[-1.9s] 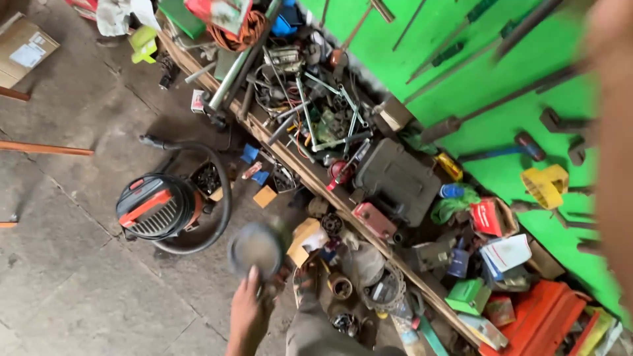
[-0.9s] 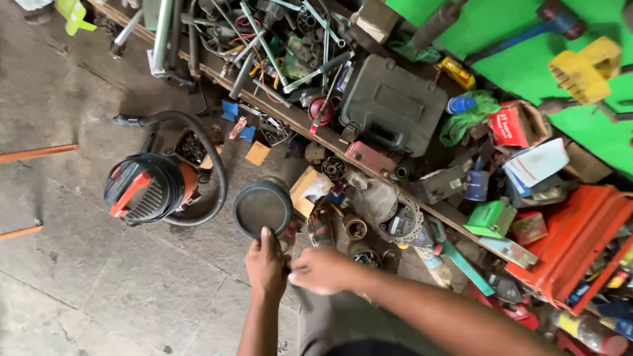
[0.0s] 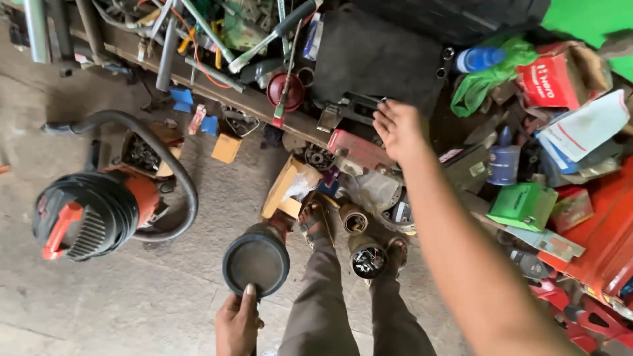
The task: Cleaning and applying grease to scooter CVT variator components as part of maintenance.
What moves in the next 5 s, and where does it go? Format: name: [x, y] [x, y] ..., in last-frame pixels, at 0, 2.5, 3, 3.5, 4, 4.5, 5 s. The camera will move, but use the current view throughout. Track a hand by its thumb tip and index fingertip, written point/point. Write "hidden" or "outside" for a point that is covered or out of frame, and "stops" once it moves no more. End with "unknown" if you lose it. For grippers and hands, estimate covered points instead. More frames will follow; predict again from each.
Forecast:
grease can with blue-rimmed lid: [256, 262] hidden hidden hidden [252, 306] outside outside
grey socket set case: [386, 69] [380, 74] [411, 73] [405, 69] [370, 76] stops
chrome socket handle and extension bars: hidden [380, 74] [397, 101] [380, 92] [341, 166] outside outside
right hand: [393, 103]/[387, 101] [421, 67]/[427, 61] [432, 88]/[431, 81] [382, 110]/[382, 92] [363, 204]/[368, 195] outside outside

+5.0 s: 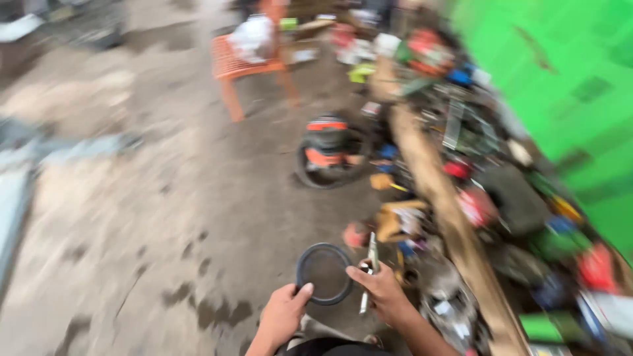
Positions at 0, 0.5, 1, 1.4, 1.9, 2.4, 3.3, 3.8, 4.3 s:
grease can with blue-rimmed lid: [325, 274] [98, 321] outside outside outside outside outside outside outside
chrome socket handle and extension bars: [370, 269] [196, 264] outside outside outside outside outside outside outside
left hand: [306, 286]/[300, 305] [83, 341]/outside outside outside outside outside outside unknown
right hand: [349, 271]/[358, 270] [179, 279]/[185, 282] outside outside outside outside outside outside outside

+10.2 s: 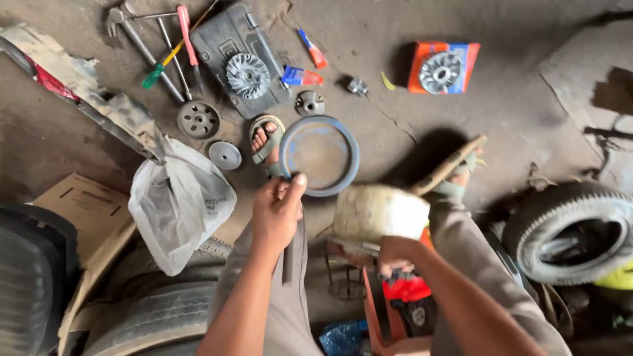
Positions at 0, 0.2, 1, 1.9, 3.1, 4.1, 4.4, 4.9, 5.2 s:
grease can with blue-rimmed lid: [319, 155] [322, 140] [305, 129] outside outside hidden hidden outside outside
long dark forked holding tool: [288, 259] [294, 239] [282, 229] [216, 161] outside [188, 15] stops
chrome socket handle and extension bars: [366, 247] [373, 242] [358, 187] [326, 126] outside outside stops
dark crumpled rag: [396, 274] [382, 263] hidden [367, 125] outside outside stops
cream bucket with orange lid: [378, 222] [358, 236] [357, 210] [349, 185] stops
silver variator pulley: [440, 72] [440, 72] [440, 72] [440, 72] [440, 72] [440, 72] [441, 72] [319, 85] [251, 224]
handful of variator rollers: hidden hidden hidden hidden hidden [232, 88] [181, 135] hidden hidden
left hand: [299, 176]/[291, 198] [305, 168]/[300, 189] [295, 160]/[297, 176] [218, 25]/[232, 46] outside [239, 61]/[245, 83] [178, 104]/[190, 120] [208, 232]/[201, 225] [237, 266]/[240, 243]
right hand: [388, 273]/[391, 266] [378, 260]/[382, 257] [376, 202]/[372, 194] [366, 126]/[367, 121] outside [342, 83]/[340, 69] [402, 87]/[452, 43] [308, 136]/[309, 65] [294, 286]/[226, 275]

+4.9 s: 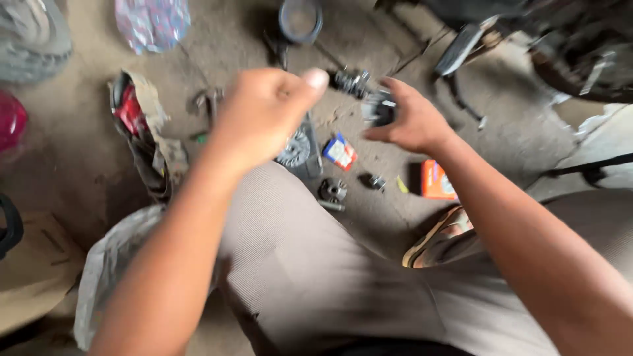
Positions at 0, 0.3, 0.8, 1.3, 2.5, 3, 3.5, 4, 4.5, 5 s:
silver variator pulley: [380, 107] [335, 132] [137, 189] [98, 246] hidden [288, 118] [303, 106] [240, 88] [227, 90] [222, 85]
dark metal ramp plate: [332, 190] [332, 190] [332, 190] [332, 190] [332, 190] [332, 190] [332, 190] [332, 190] [332, 177] [331, 165]
steel bushing sleeve: [331, 206] [331, 206] [331, 206] [331, 206] [331, 206] [331, 206] [331, 206] [331, 206] [333, 185] [335, 165]
left hand: [320, 78]/[286, 116] [329, 127]/[311, 154] [104, 190]/[143, 204] [81, 227]/[114, 213] [128, 140]/[120, 111] [261, 111]/[259, 130] [267, 92]/[273, 117] [207, 78]/[226, 109] [189, 87]/[209, 122] [187, 87]/[199, 129]
right hand: [367, 137]/[383, 78] [371, 191]/[360, 56] [536, 189]/[560, 203] [546, 200]/[569, 219] [469, 105]/[491, 97] [568, 186]/[577, 203] [401, 127]/[423, 116] [370, 198]/[367, 185] [326, 207]/[337, 184] [346, 171]/[354, 168]

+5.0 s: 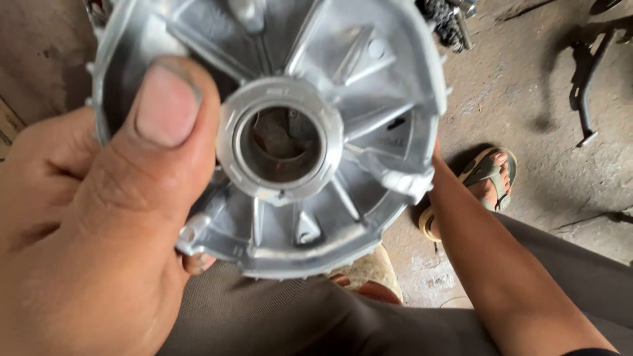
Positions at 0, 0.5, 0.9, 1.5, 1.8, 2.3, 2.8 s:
grease can with blue-rimmed lid: hidden hidden outside outside outside outside [506, 88]
silver variator pulley: [275, 129] [271, 113] [334, 167] [331, 116] [353, 150] [349, 136] [505, 25]
dark metal ramp plate: [372, 127] [378, 109] [383, 107] stops
steel bushing sleeve: [377, 132] [391, 104] [411, 133] [429, 148] stops
small metal pinion gear: hidden hidden [444, 144] [469, 79] [484, 38] hidden hidden
left hand: [168, 92]/[192, 207] [190, 83]/[225, 171] [277, 131]/[313, 186] [306, 102]/[297, 149] [347, 147]/[335, 152] [343, 138]/[333, 128] [540, 2]/[469, 3]
right hand: [384, 134]/[394, 129] [390, 126]/[413, 123] [413, 135]/[431, 123] [422, 92]/[434, 75] outside outside [533, 95]/[518, 105]

